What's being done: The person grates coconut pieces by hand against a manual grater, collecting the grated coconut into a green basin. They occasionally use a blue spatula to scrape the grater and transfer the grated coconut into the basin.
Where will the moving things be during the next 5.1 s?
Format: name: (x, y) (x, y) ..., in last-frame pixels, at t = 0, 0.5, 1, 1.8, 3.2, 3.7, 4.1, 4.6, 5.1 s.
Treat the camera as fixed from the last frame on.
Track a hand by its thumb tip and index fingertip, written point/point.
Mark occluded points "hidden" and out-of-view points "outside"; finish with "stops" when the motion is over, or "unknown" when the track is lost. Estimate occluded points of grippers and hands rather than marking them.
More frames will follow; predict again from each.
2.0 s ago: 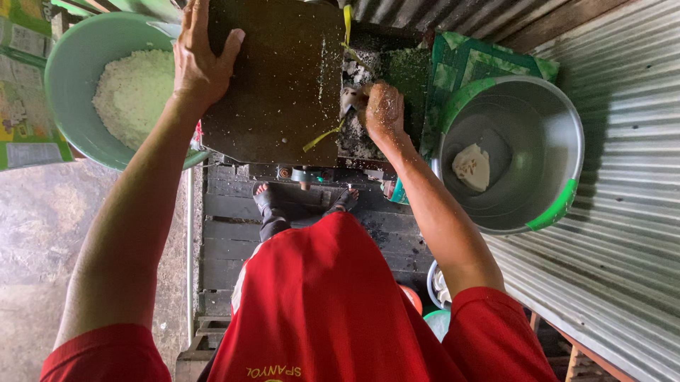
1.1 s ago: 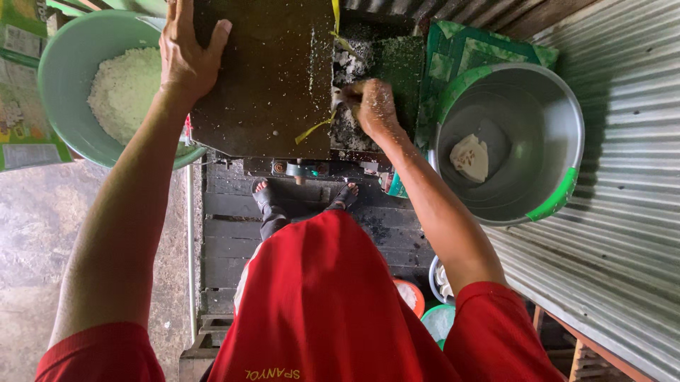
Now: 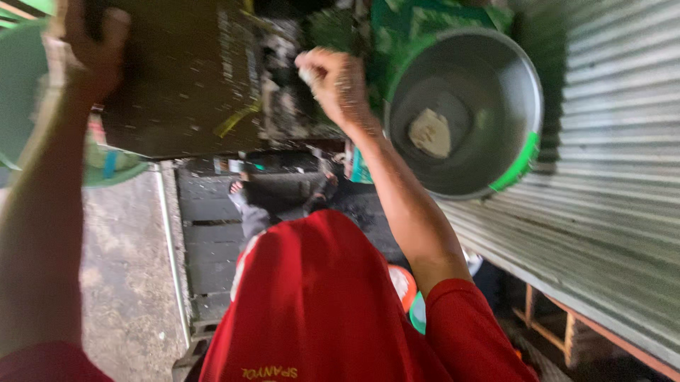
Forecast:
white coconut chunk: (429, 133) (422, 125) (450, 84) (292, 69) (279, 68) (279, 67) (273, 66) (265, 70) (265, 70)
left hand: (117, 22)/outside (104, 26)/(89, 7) (114, 26)/(98, 5) (145, 17)/outside (135, 18)/outside (131, 17)/outside (126, 19)/outside (109, 34)/outside (105, 31)/outside
right hand: (308, 69)/(300, 62) (424, 135)/(423, 130) (446, 90)/(459, 72) (316, 72)/(305, 70) (294, 33)/(276, 53) (290, 45)/(297, 48) (282, 57)/(276, 56) (412, 89)/(410, 74) (405, 147)/(407, 135)

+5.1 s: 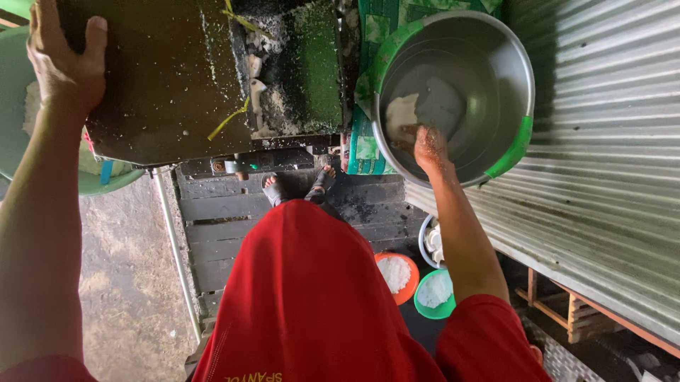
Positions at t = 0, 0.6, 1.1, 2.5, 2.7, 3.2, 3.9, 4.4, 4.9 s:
brown-speckled coconut piece: hidden (404, 105) (329, 60) (289, 63) (297, 59) (294, 37) (286, 41) (279, 43) (316, 93)
left hand: (89, 32)/outside (90, 30)/(69, 1) (102, 22)/outside (124, 17)/outside (126, 16)/outside (125, 14)/outside (125, 18)/outside (126, 17)/outside (125, 13)/outside
right hand: (403, 136)/(404, 124) (418, 127)/(419, 115) (364, 54)/(343, 37) (311, 76)/(304, 67) (315, 69)/(306, 57) (315, 46)/(312, 22) (312, 52)/(307, 40) (300, 50)/(296, 38) (329, 99)/(330, 80)

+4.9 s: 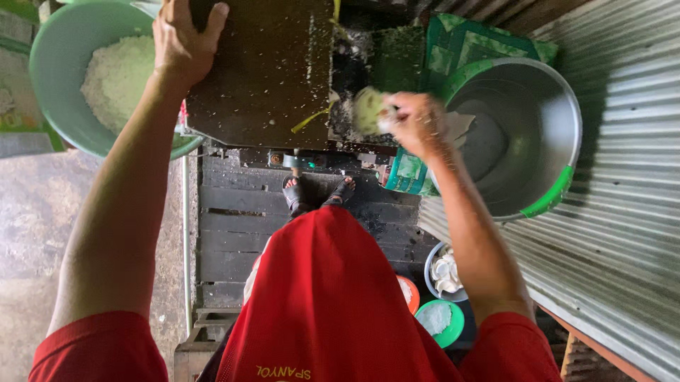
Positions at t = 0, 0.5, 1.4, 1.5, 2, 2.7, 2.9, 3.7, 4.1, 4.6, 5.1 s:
brown-speckled coconut piece: (371, 110) (346, 110) (339, 100) (340, 99) (337, 97) (340, 78) (340, 78) (341, 82) (340, 84) (337, 84) (333, 85)
right hand: (382, 118)/(386, 101) (364, 123)/(366, 105) (351, 109)/(352, 103) (352, 108)/(352, 101) (332, 94)/(345, 98) (352, 78)/(349, 65) (353, 71)/(346, 70) (348, 85)/(349, 77) (342, 88)/(345, 81) (341, 81)/(340, 83) (340, 81)/(338, 82)

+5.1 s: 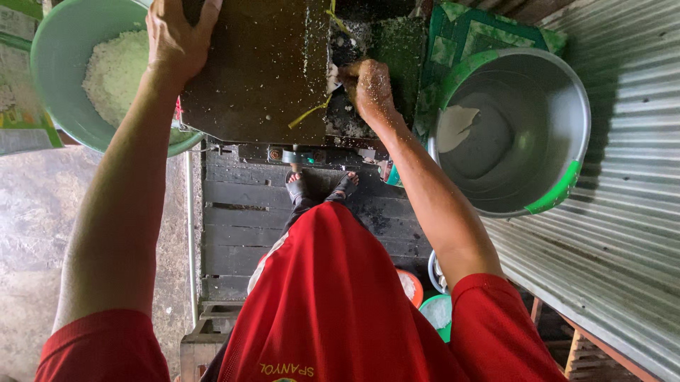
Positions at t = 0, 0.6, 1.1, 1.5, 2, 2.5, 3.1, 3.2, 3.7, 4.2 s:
large white coconut piece: (456, 127) (456, 127) (456, 127) (456, 127) (449, 143) (484, 140) (393, 94) (383, 92) (359, 78) (353, 74)
left hand: (215, 1)/outside (213, 1)/outside (196, 15)/outside (189, 8)/outside (178, 9)/outside (197, 1)/outside outside outside (219, 3)/outside (225, 4)/outside
right hand: (342, 74)/(340, 75) (347, 58)/(345, 63) (383, 50)/(383, 52) (465, 147)/(452, 110) (446, 160)/(446, 125) (464, 154)/(470, 146) (405, 90)/(396, 58) (390, 93)/(384, 58) (374, 84)/(375, 62) (364, 81)/(363, 69)

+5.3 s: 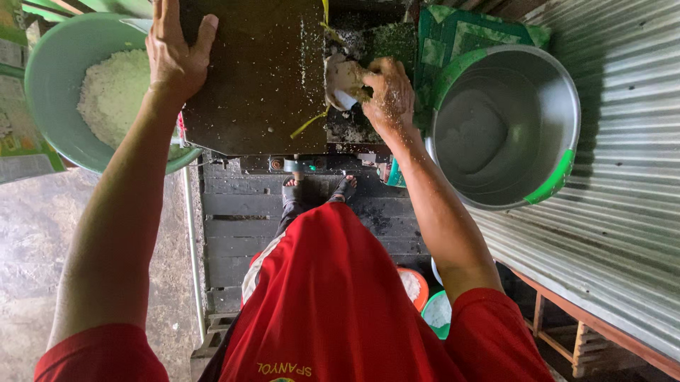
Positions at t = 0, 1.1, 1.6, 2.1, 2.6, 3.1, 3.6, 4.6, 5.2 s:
large white coconut piece: (344, 82) (337, 77) (340, 88) (358, 66) (337, 61) (338, 65) (344, 107) (335, 94) (335, 92)
left hand: (206, 25)/outside (208, 24)/outside (207, 21)/(187, 1) (205, 23)/outside (205, 27)/(188, 3) (205, 27)/(187, 3) (210, 24)/outside (210, 25)/(190, 3) (207, 25)/outside
right hand: (365, 96)/(364, 82) (357, 80)/(354, 66) (352, 88)/(353, 63) (379, 71)/(381, 66) (353, 72)/(355, 54) (355, 74)/(358, 53) (360, 113)/(357, 91) (340, 93)/(345, 80) (346, 94)/(348, 88)

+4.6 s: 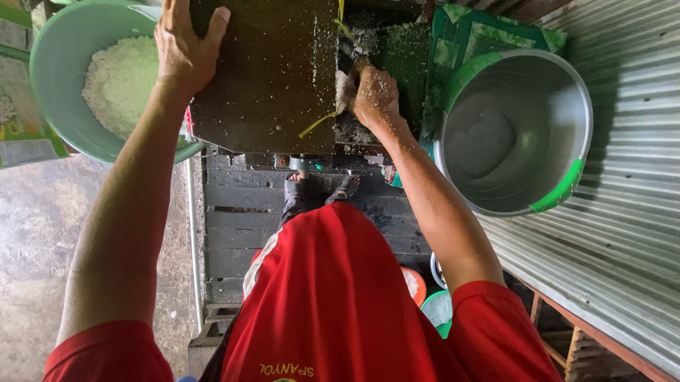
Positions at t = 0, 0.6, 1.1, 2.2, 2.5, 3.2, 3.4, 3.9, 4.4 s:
large white coconut piece: (344, 90) (345, 89) (344, 85) (340, 80) (339, 81) (336, 78) stops
right hand: (349, 89)/(355, 76) (356, 91)/(358, 85) (355, 85)/(355, 79) (355, 85)/(347, 78) (350, 78)/(346, 72) (360, 49)/(348, 65) (359, 47)/(346, 67) (345, 49)/(342, 65) (349, 52)/(340, 68)

